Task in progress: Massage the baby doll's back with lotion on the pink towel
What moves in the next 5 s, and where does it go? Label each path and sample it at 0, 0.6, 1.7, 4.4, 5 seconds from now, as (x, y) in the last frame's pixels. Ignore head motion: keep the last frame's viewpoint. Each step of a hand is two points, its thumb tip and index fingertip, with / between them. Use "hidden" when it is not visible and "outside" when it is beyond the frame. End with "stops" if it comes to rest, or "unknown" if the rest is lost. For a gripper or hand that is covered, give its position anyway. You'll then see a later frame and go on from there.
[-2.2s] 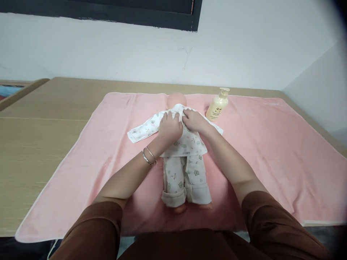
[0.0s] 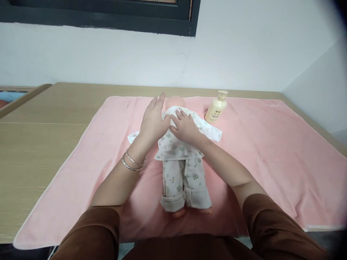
left hand: (166, 115)/(166, 93) (181, 123)/(178, 103) (204, 78)/(206, 88) unknown
right hand: (172, 124)/(172, 114) (203, 103)/(202, 93) (220, 98)/(215, 94) (164, 110)/(166, 84) (162, 112)/(165, 93)

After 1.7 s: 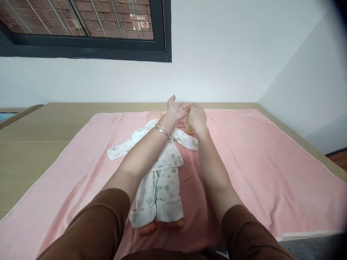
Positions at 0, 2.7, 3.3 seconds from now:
right hand: (192, 112)/(189, 108) (122, 127)/(128, 104) (124, 128)/(133, 111)

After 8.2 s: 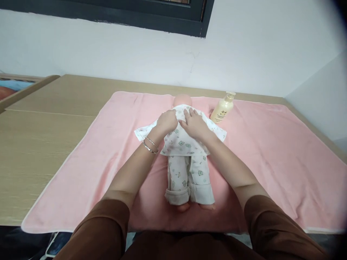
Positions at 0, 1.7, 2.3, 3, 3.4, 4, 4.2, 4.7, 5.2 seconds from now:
left hand: (174, 117)/(177, 117) (182, 120)/(180, 115) (182, 124)/(181, 118) (179, 117)/(178, 116) unknown

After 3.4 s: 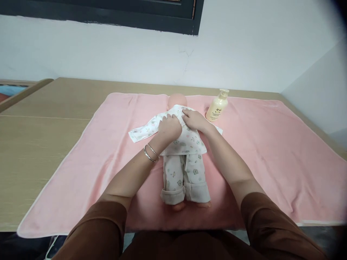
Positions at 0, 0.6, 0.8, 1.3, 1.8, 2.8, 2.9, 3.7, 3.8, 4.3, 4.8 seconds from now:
right hand: (184, 115)/(181, 118) (182, 116)/(180, 117) (181, 121)/(180, 123) (184, 114)/(181, 116) (182, 121)/(180, 126) (181, 116)/(181, 111) (181, 117)/(181, 111) (182, 119)/(182, 123) (182, 116)/(182, 118) (181, 119)/(181, 121) (180, 120)/(179, 120)

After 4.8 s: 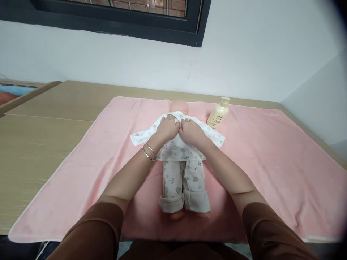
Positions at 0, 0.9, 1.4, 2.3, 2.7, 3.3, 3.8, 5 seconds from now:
left hand: (177, 121)/(174, 119) (176, 121)/(175, 120) (177, 122)/(175, 118) (179, 126)/(178, 118) (177, 120)/(178, 120) (175, 119)/(176, 115) (167, 107)/(170, 101) unknown
right hand: (182, 125)/(181, 125) (183, 126)/(182, 124) (182, 124)/(183, 122) (186, 119)/(182, 120) (183, 126)/(181, 125) (185, 118)/(184, 113) (176, 123)/(176, 113) unknown

